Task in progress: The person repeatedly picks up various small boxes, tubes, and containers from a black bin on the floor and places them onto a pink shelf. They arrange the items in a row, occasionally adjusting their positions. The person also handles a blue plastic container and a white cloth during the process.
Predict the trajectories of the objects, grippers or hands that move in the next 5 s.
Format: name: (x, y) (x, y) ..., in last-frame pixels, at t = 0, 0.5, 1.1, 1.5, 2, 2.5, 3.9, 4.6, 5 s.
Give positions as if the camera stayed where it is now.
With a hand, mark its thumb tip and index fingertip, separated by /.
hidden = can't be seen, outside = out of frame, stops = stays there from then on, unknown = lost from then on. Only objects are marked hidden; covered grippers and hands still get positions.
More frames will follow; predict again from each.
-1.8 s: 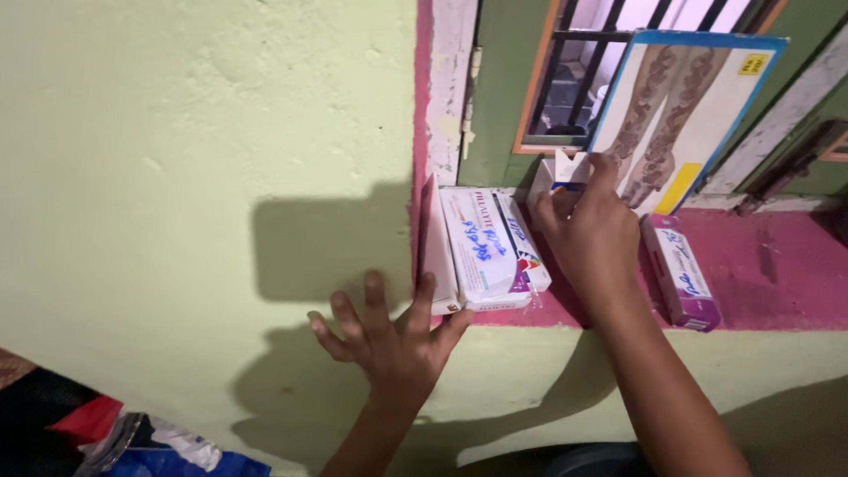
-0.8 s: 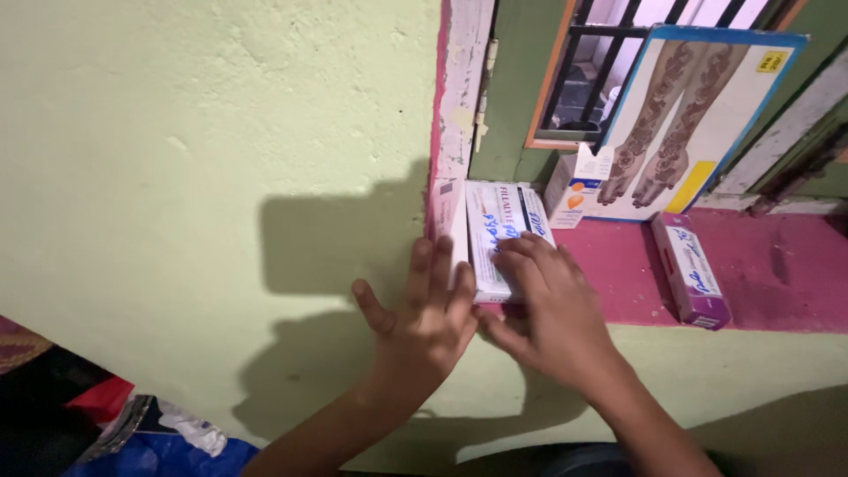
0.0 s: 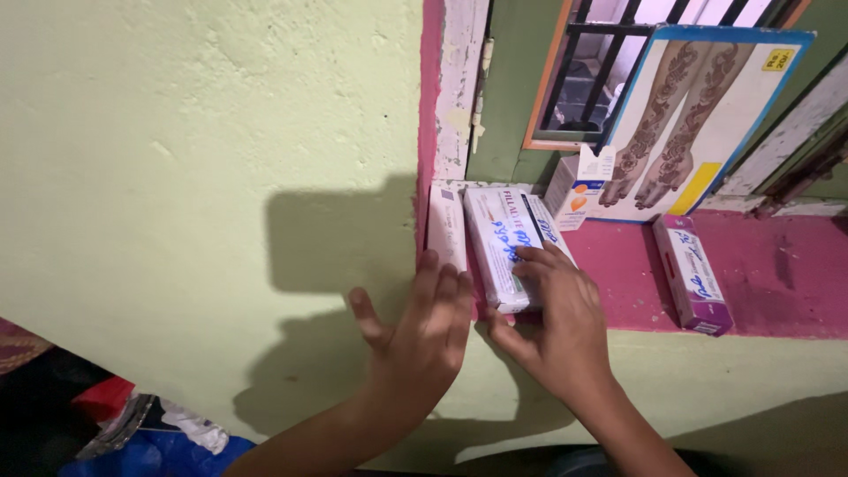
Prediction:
long plain white box: (448, 241) (451, 247) (462, 253) stops
purple and white ointment box: (692, 274) (692, 274) (692, 274) (710, 258) (667, 272) (632, 258) (629, 273) stops
left hand: (449, 317)/(457, 278) (467, 313)/(460, 271) (513, 341)/(507, 295) (685, 391)/(697, 388) (637, 378)/(646, 380) (636, 376)/(644, 377) (672, 380)/(656, 373) (811, 471)/outside outside
right hand: (497, 317)/(523, 266) (486, 312)/(513, 263) (522, 323)/(554, 263) (686, 285)/(733, 261) (670, 305)/(693, 285) (620, 289)/(641, 264) (663, 314)/(674, 270) outside/(825, 446) outside

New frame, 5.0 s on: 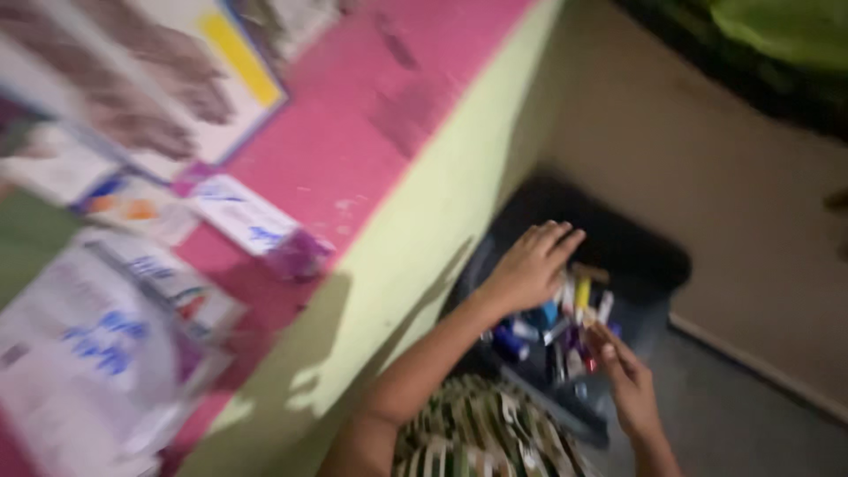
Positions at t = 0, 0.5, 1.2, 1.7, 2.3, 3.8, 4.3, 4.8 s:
green and white ointment box: (604, 307) (604, 307) (604, 307) (604, 307) (609, 317) (458, 362) (294, 360) (250, 337)
left hand: (558, 273)/(577, 233) (556, 371)/(555, 347) (560, 359)/(559, 339) (562, 342)/(552, 321) (547, 341)/(538, 318) (455, 416)/(449, 372) (348, 439)/(280, 378) (308, 379)/(236, 334)
right hand: (608, 347)/(598, 329) (638, 415)/(627, 404) (586, 399)/(581, 392) (583, 336)/(590, 330) (582, 318)/(585, 320) (461, 426)/(454, 325) (359, 404)/(298, 347) (326, 361)/(282, 336)

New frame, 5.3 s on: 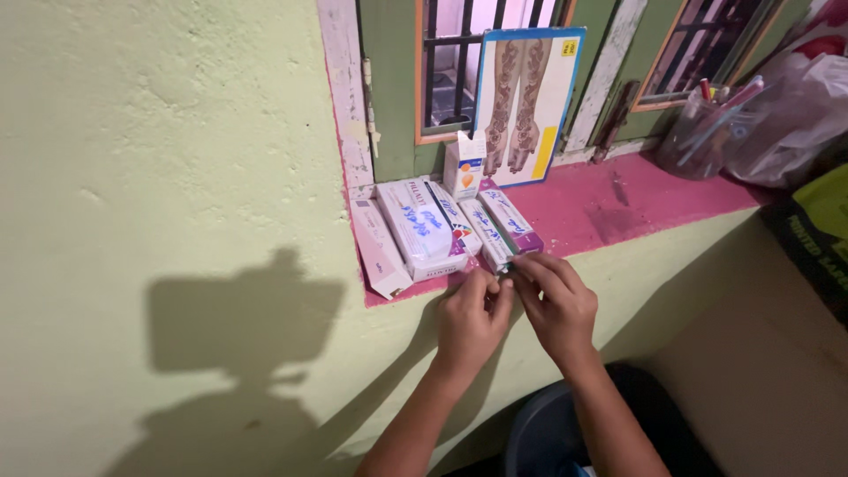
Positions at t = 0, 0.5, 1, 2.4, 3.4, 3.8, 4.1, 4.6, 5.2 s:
green and white ointment box: (488, 236) (486, 230) (476, 279) stops
left hand: (510, 281)/(493, 289) (507, 273)/(493, 284) (502, 272)/(491, 286) outside outside outside outside outside outside
right hand: (515, 275)/(520, 257) (514, 268)/(521, 254) (517, 279)/(524, 264) outside outside outside outside outside outside

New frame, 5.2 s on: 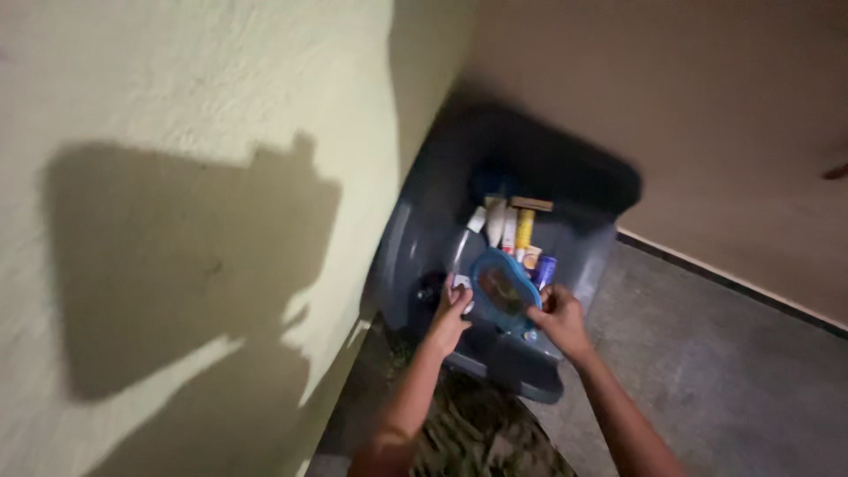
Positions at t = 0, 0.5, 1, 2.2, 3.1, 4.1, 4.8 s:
blue plastic lidded container: (504, 290) (527, 270) hidden hidden hidden hidden hidden
left hand: (466, 289)/(454, 275) (510, 257)/(481, 212) unknown
right hand: (527, 306)/(538, 302) (518, 341)/(616, 281) (340, 182)/outside unknown

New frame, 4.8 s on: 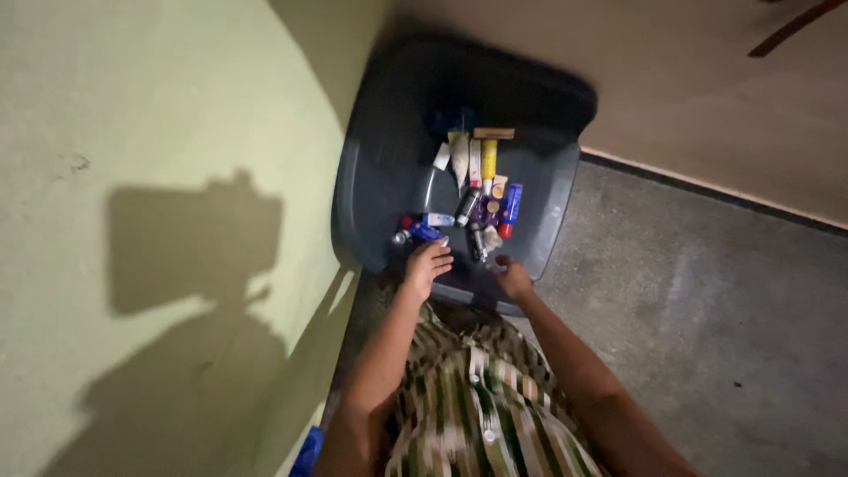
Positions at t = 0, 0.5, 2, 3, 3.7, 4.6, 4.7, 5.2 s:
red and white slim box: (476, 162) (476, 162) (476, 162) (468, 208) (467, 243) (178, 352) (69, 354) outside
left hand: (439, 243)/(444, 240) (423, 248)/(426, 243) (457, 267)/(445, 241) (461, 265)/(456, 246) (436, 239)/(445, 231) outside outside outside
right hand: (482, 261)/(495, 253) (472, 268)/(482, 260) (453, 199)/(458, 191) (472, 240)/(477, 215) (486, 286)/(487, 264) (272, 409)/(255, 413) (173, 454)/(159, 446) outside

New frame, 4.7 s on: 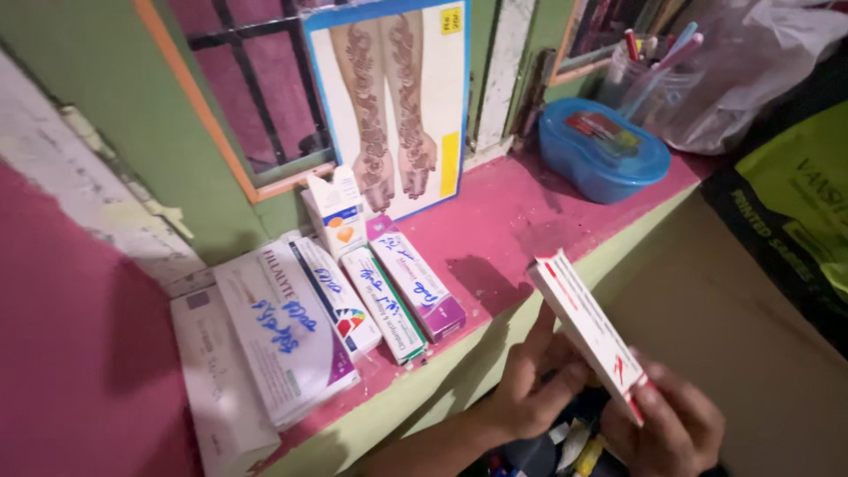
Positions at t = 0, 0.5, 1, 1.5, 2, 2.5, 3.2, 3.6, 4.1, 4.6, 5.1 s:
red and white slim box: (590, 337) (493, 253) (454, 250) (447, 252) (443, 250) (441, 250) (381, 262) hidden hidden hidden hidden
left hand: (581, 373)/(552, 286) (526, 384)/(531, 357) (542, 411)/(547, 388) (540, 370)/(545, 356) (537, 357)/(536, 342) (535, 357)/(534, 334) (574, 440)/(577, 435) outside outside outside outside
right hand: (609, 403)/(645, 392) (530, 312)/(544, 294) (494, 303)/(499, 280) (509, 313)/(502, 282) (510, 315)/(498, 282) (509, 321)/(508, 279) outside outside outside outside outside

